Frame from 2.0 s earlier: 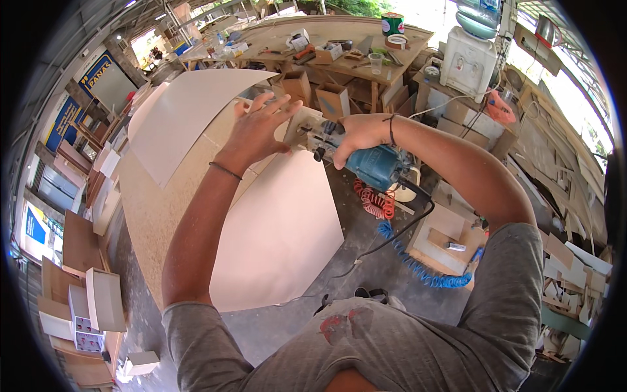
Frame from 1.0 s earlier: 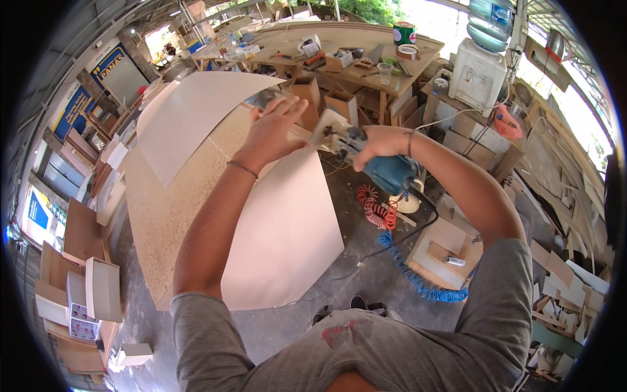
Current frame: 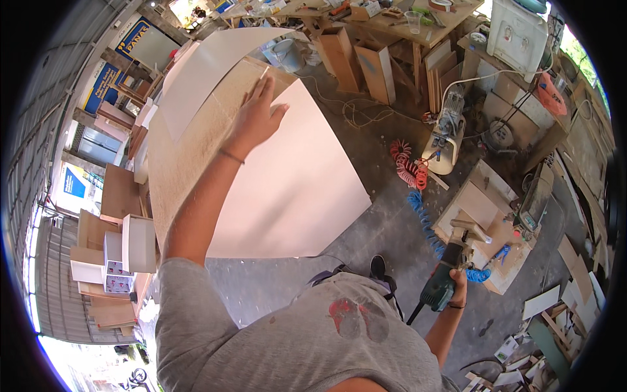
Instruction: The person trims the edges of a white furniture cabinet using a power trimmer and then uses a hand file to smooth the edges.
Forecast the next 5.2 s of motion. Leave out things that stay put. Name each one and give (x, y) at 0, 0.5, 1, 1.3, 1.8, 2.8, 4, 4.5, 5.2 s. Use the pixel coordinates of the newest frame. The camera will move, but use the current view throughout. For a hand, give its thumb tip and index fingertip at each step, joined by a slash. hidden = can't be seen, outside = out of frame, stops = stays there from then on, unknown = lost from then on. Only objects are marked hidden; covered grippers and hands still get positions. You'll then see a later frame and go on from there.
teal power trimmer: (448, 269) (448, 268) (439, 262) (432, 270) (425, 282) (366, 270) (220, 280) (219, 277) (218, 273)
left hand: (289, 110)/(283, 82) (285, 134)/(264, 102) (218, 209)/(194, 189) (184, 241)/(169, 233) (185, 236)/(187, 231) (213, 238)/(213, 230) (200, 282)/(226, 262) (197, 278)/(224, 257) (196, 273)/(223, 255)
right hand: (453, 271)/(444, 260) (454, 270)/(442, 261) (448, 264)/(432, 257) (444, 268)/(426, 261) (432, 280)/(416, 270) (370, 282)/(361, 268) (216, 294)/(226, 257) (213, 291)/(227, 252) (211, 286)/(229, 249)

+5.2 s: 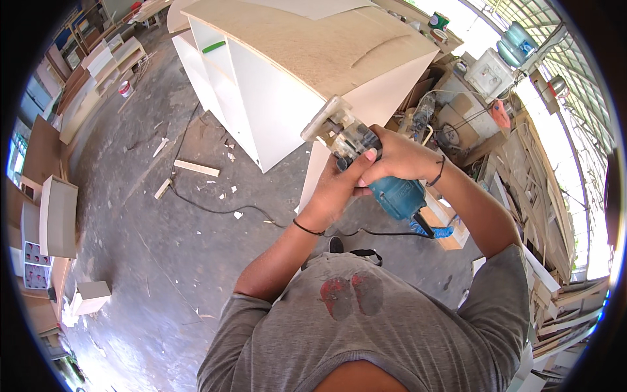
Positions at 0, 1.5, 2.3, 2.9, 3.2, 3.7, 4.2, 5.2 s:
teal power trimmer: (369, 165) (367, 166) (352, 173) (344, 179) (343, 181) (337, 183) (330, 188) (323, 194)
left hand: (373, 150)/(361, 147) (369, 153)/(361, 151) (349, 166)/(343, 163) (304, 162)/(287, 166) (306, 163)/(286, 167) (303, 170)/(281, 173) (296, 176)/(279, 181) (288, 177)/(289, 191)
right hand: (366, 180)/(367, 142) (364, 181)/(366, 146) (350, 190)/(354, 158) (344, 194)/(352, 163) (344, 196)/(352, 166) (339, 201)/(347, 172) (332, 204)/(340, 178) (327, 209)/(334, 185)

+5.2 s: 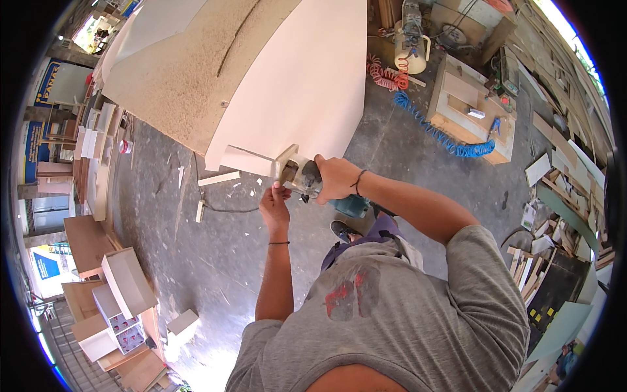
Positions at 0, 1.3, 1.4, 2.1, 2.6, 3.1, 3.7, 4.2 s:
left hand: (273, 182)/(284, 190) (276, 184)/(285, 192) (277, 185)/(286, 193) (284, 187)/(292, 195) (289, 191)/(295, 197) (292, 192)/(297, 197) (296, 190)/(299, 198) (298, 180)/(300, 187)
right hand: (322, 200)/(324, 168) (321, 202)/(321, 174) (321, 202)/(321, 175) (324, 201)/(324, 177) (325, 203)/(325, 179) (325, 203)/(325, 181) (327, 202)/(327, 181) (328, 194)/(328, 172)

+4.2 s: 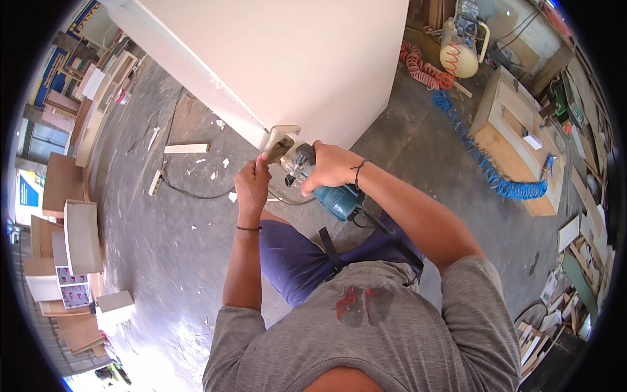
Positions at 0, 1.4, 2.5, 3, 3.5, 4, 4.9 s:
teal power trimmer: (312, 173) (305, 182) (327, 188) (333, 190) (333, 194) (333, 198) (332, 203)
left hand: (263, 154)/(267, 171) (267, 169)/(269, 183) (292, 176)/(289, 189) (300, 177)/(297, 189) (301, 181)/(297, 194) (303, 185)/(299, 197) (304, 193)/(300, 202)
right hand: (309, 192)/(320, 157) (307, 201)/(316, 171) (324, 202)/(331, 176) (328, 202)/(332, 177) (329, 205)/(334, 181) (329, 208)/(335, 184) (329, 213)/(334, 192)

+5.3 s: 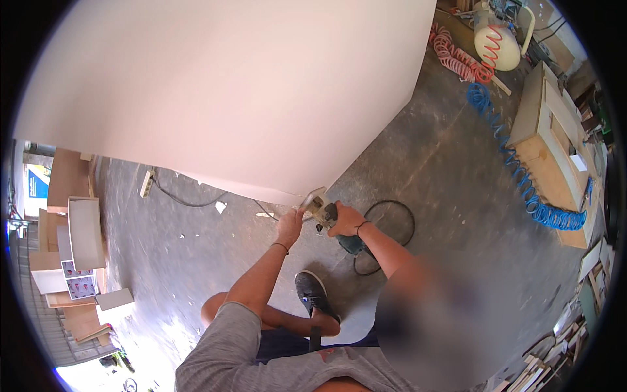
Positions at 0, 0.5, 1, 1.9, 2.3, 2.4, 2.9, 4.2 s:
teal power trimmer: (334, 220) (334, 221) (335, 220) (330, 222) (329, 222) (329, 222) (327, 223) (364, 241)
left hand: (302, 209)/(298, 218) (304, 209)/(300, 220) (305, 209)/(301, 219) (301, 211)/(298, 222) (300, 211)/(295, 224) (299, 212)/(295, 224) (298, 212)/(294, 225) (189, 134)/(207, 125)
right hand: (330, 234)/(338, 207) (331, 235)/(338, 206) (332, 235)/(339, 205) (328, 237)/(334, 208) (326, 237)/(333, 208) (326, 238)/(332, 208) (325, 239)/(331, 211) (360, 256)/(355, 228)

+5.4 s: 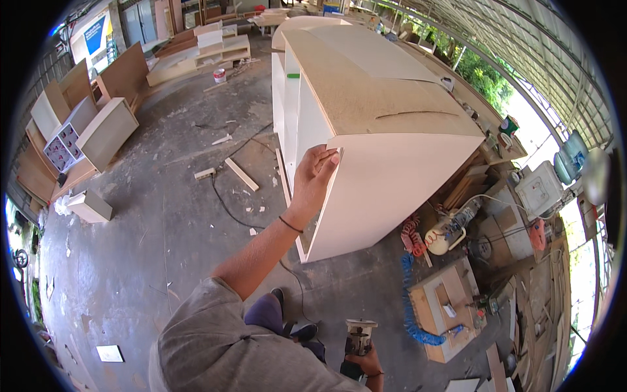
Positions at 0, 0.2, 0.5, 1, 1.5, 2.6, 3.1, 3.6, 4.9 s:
teal power trimmer: (357, 351) (360, 354) (387, 318) (379, 223) (372, 211) (371, 211) (361, 208) stops
left hand: (334, 159)/(329, 145) (340, 158)/(335, 144) (344, 233)/(347, 223) (369, 228)/(386, 203) (364, 207)/(381, 198) (360, 202)/(377, 200) (343, 187)/(361, 194) (337, 182)/(360, 191) (338, 179)/(358, 187)
right hand: (346, 357)/(356, 339) (350, 360)/(360, 340) (371, 329)/(392, 298) (358, 253)/(401, 205) (355, 237)/(393, 191) (357, 234)/(387, 194) (344, 226)/(380, 199) (342, 223)/(371, 201) (343, 224)/(371, 200)

